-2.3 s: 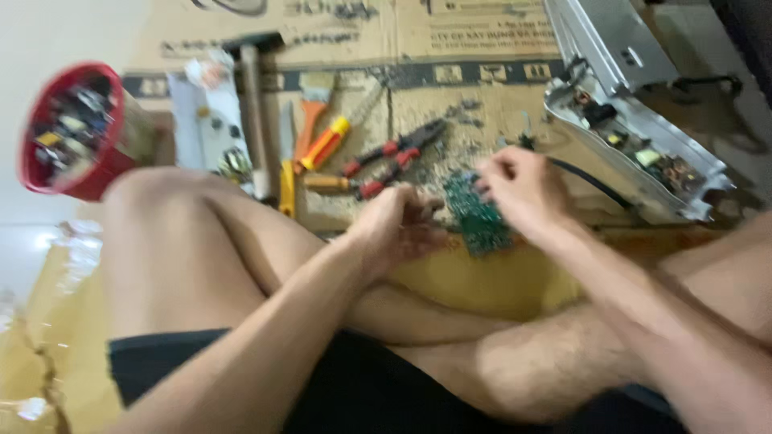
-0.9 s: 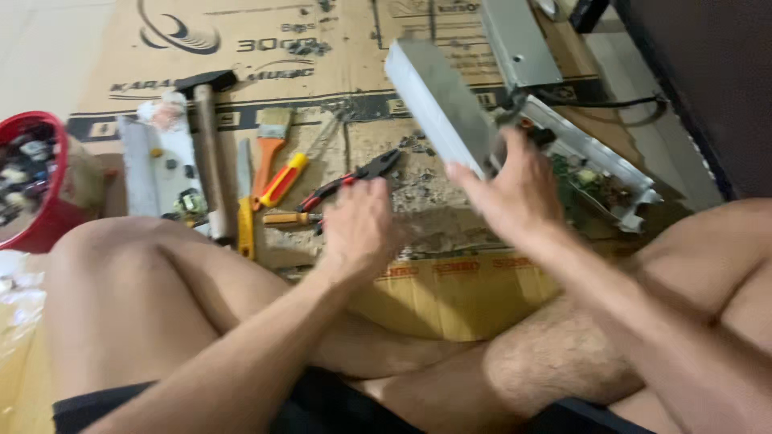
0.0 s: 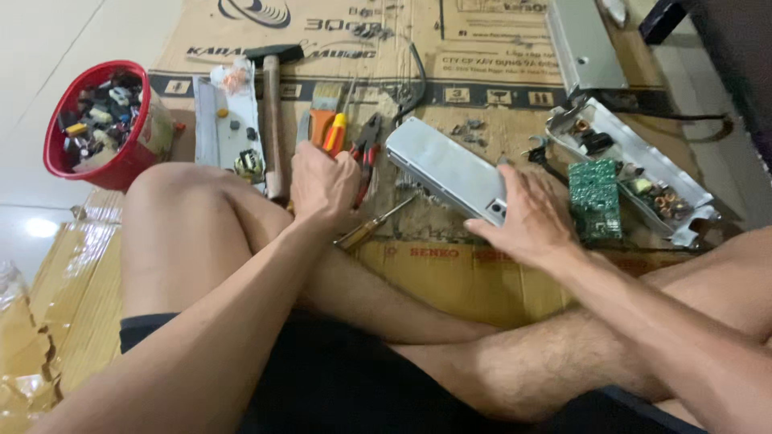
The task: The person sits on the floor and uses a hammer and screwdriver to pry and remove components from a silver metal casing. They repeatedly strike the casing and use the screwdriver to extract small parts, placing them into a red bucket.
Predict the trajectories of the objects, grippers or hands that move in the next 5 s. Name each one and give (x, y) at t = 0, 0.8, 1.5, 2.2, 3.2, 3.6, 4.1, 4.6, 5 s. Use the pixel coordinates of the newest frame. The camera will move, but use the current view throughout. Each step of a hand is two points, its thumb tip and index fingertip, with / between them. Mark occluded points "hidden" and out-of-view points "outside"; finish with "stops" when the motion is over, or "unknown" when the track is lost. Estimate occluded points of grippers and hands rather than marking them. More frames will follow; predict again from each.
wooden-handled screwdriver: (374, 223) (374, 223) (374, 223) (374, 223) (444, 140) (498, 118) (491, 114) (498, 114) (489, 118)
left hand: (341, 163)/(325, 159) (457, 185)/(434, 173) (360, 190)/(348, 181) (348, 169)/(331, 162) (447, 137)/(436, 177) (423, 212)/(408, 233) (464, 183)/(456, 152) (472, 172)/(467, 170) (469, 175)/(470, 172)
right hand: (465, 228)/(498, 170) (443, 199)/(437, 184) (472, 187)/(471, 171) (474, 193)/(482, 166) (475, 160)/(478, 173) (493, 128)/(491, 143) (465, 138)/(491, 150) (483, 131)/(494, 156) (471, 145)/(488, 158)

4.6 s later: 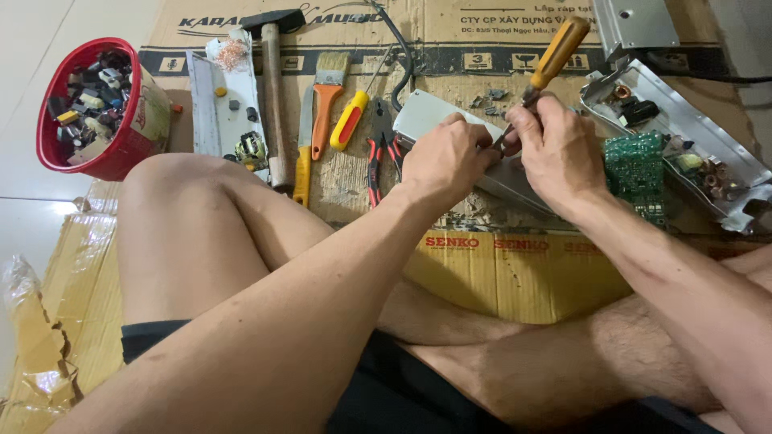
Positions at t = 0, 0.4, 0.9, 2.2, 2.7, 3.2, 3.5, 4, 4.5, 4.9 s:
wooden-handled screwdriver: (533, 88) (520, 92) (506, 92) (523, 95) (515, 97) (516, 103) (519, 104) (533, 111) (547, 127) (509, 167)
hammer with wooden handle: (274, 96) (274, 96) (274, 96) (370, 92) outside (480, 1) (491, 6) (345, 66) (360, 111) (360, 111)
small metal component: (496, 148) (496, 147) (492, 152) (492, 152) (492, 152) (492, 152) (492, 152) (499, 149) (507, 145) (514, 141)
left hand: (495, 152)/(489, 149) (492, 156)/(492, 151) (387, 130)/(381, 121) (393, 117)/(386, 132) (472, 62)/(447, 135) (486, 34)/(474, 101) (494, 38)/(477, 107) (375, 67)/(365, 85) (491, 73)/(498, 49) (480, 178)/(455, 185)
right hand: (509, 105)/(521, 133) (495, 121)/(513, 135) (497, 124)/(514, 144) (494, 138)/(516, 153) (500, 125)/(510, 149) (500, 131)/(517, 150) (501, 130)/(515, 154) (498, 142)/(517, 151) (494, 162)/(503, 161) (508, 141)/(519, 128)

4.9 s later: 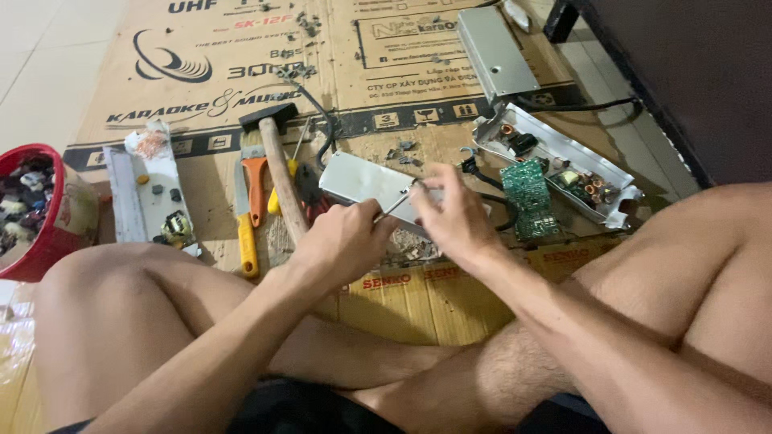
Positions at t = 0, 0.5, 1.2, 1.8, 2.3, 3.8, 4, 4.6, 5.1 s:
wooden-handled screwdriver: (380, 217) (394, 226) (396, 239) (394, 255) (397, 256) (390, 254) (389, 254) (402, 257) (399, 253)
small metal component: (419, 186) hidden hidden hidden hidden (417, 224) (418, 222) hidden hidden
left hand: (393, 223)/(376, 231) (405, 226)/(389, 240) (394, 240)/(395, 269) (400, 256)/(393, 277) (398, 260)/(389, 277) (393, 257)/(393, 268) (393, 255)/(393, 262) (401, 262)/(406, 268) (400, 257)/(398, 263)
right hand: (411, 187)/(423, 174) (416, 183)/(425, 217) (412, 197)/(426, 244) (409, 213)/(431, 255) (410, 219)/(431, 268) (405, 209)/(410, 215) (412, 205)/(414, 215) (424, 206)/(418, 230) (415, 211)/(417, 230)

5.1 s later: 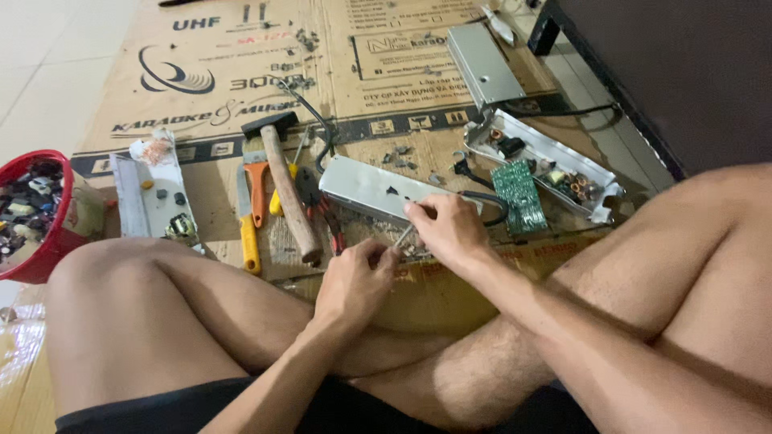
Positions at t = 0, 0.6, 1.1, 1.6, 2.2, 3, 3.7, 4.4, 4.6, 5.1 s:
wooden-handled screwdriver: (394, 247) (391, 247) (390, 249) (398, 247) (392, 241) (370, 237) (369, 236) (354, 237) (288, 197) (254, 178)
hammer with wooden handle: (285, 184) (285, 184) (285, 184) (285, 184) (285, 184) (285, 184) (285, 184) (285, 184) (264, 179) (251, 165)
small metal component: hidden hidden (417, 211) (427, 206) (438, 201) (402, 239) (399, 247) (401, 246) (408, 234) (411, 235)
left hand: (395, 250)/(394, 258) (395, 251)/(395, 255) (402, 255)/(400, 250) (397, 248)/(399, 265) (395, 245)/(397, 256) (402, 241)/(397, 245) (399, 240)/(396, 248) (377, 241)/(371, 244) (316, 208)/(315, 219) (268, 186)/(267, 192)
right hand: (409, 206)/(411, 225) (408, 215)/(420, 218) (415, 212)/(420, 217) (415, 214)/(416, 226) (432, 204)/(433, 200) (404, 248)/(401, 244) (402, 253)/(402, 251) (411, 254)/(409, 253) (412, 243)/(412, 242) (415, 236)/(414, 232)

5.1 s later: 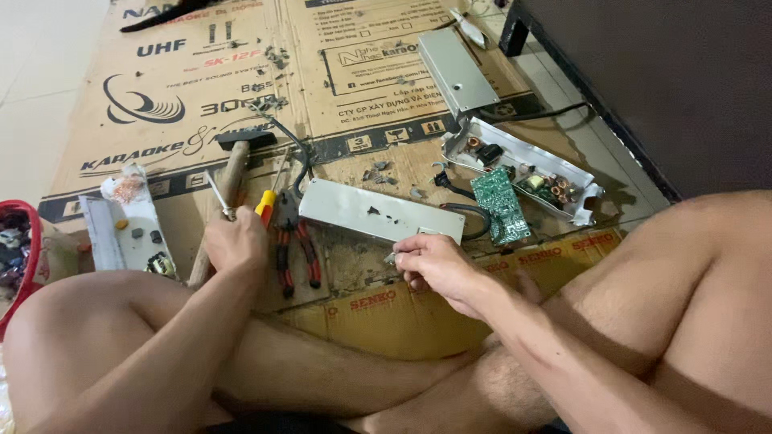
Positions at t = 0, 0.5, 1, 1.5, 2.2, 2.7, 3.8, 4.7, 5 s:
wooden-handled screwdriver: (228, 212) (359, 258) (357, 270) (358, 267) (361, 270) (341, 275) (361, 269) (348, 295) (347, 304)
small metal component: (393, 258) (388, 260) (392, 274) (395, 274) (396, 267) hidden (388, 265) (423, 207) (425, 211)
left hand: (243, 220)/(244, 225) (381, 263)/(385, 261) (386, 257)/(386, 270) (393, 261)/(386, 276) (394, 266)/(394, 282) (379, 270)/(379, 279) (391, 265)/(391, 277) (374, 283)/(370, 278) (242, 239)/(220, 216)
right hand: (397, 259)/(396, 253) (393, 258)/(388, 252) (396, 260)/(388, 259) (402, 260)/(399, 267) (407, 250)/(401, 262) (435, 213)/(446, 181) (399, 263)/(388, 260) (426, 214)/(420, 204) (425, 219)/(425, 207)

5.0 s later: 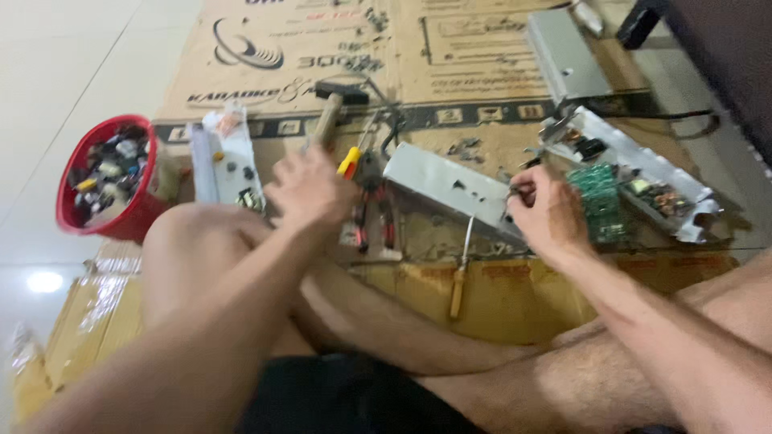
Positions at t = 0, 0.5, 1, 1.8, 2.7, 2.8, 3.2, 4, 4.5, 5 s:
hammer with wooden handle: (315, 151) (314, 149) (366, 131) (463, 208) (467, 217) (474, 185) (457, 229) (478, 219) (496, 179) (463, 226)
small metal component: (515, 193) (513, 194) (515, 201) (508, 201) (510, 200) (507, 198) (505, 206) (514, 203) (509, 201) (515, 206)
left hand: (336, 184)/(318, 160) (329, 193)/(314, 171) (376, 139)/(373, 161) (466, 216)/(455, 221) (472, 240)/(446, 241) (483, 213)/(457, 218) (471, 251)/(447, 254) (490, 235)/(464, 245) (493, 200)/(479, 207) (480, 238)/(459, 244)
right hand: (514, 201)/(516, 189) (511, 209)/(507, 191) (516, 212)/(509, 195) (503, 210)/(509, 197) (507, 208)/(527, 167) (503, 210)/(524, 172) (504, 211)/(506, 203) (510, 216)/(514, 208) (503, 219)/(509, 210) (511, 209)/(516, 207)

